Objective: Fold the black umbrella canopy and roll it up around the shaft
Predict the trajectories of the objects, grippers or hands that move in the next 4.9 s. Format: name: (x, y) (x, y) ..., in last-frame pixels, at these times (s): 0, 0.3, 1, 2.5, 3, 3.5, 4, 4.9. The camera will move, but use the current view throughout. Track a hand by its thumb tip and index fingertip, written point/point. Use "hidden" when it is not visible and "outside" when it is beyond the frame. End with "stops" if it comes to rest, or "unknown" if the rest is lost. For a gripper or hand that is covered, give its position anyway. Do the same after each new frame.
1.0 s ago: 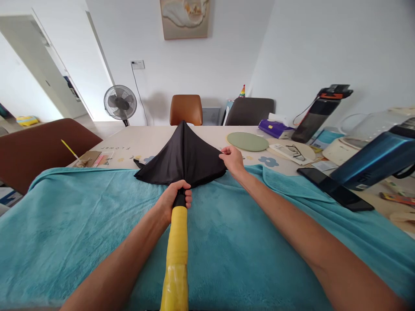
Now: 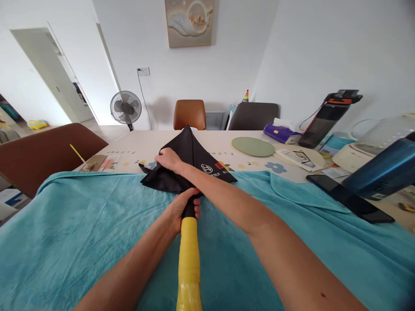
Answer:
left hand: (199, 189)/(197, 194) (195, 187)/(189, 193) (197, 190)/(191, 194) (198, 192)/(195, 195) (193, 187)/(186, 191) (193, 188)/(188, 191) (195, 189)/(189, 192) (205, 194)/(199, 198)

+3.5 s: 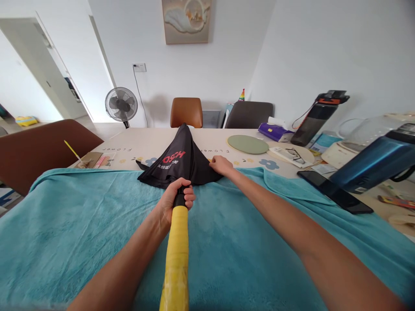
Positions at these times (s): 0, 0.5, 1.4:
left hand: (190, 183)/(185, 186) (192, 184)/(186, 187) (202, 188)/(196, 193)
right hand: (211, 164)/(212, 165) (217, 154)/(216, 157) (167, 144)/(171, 141)

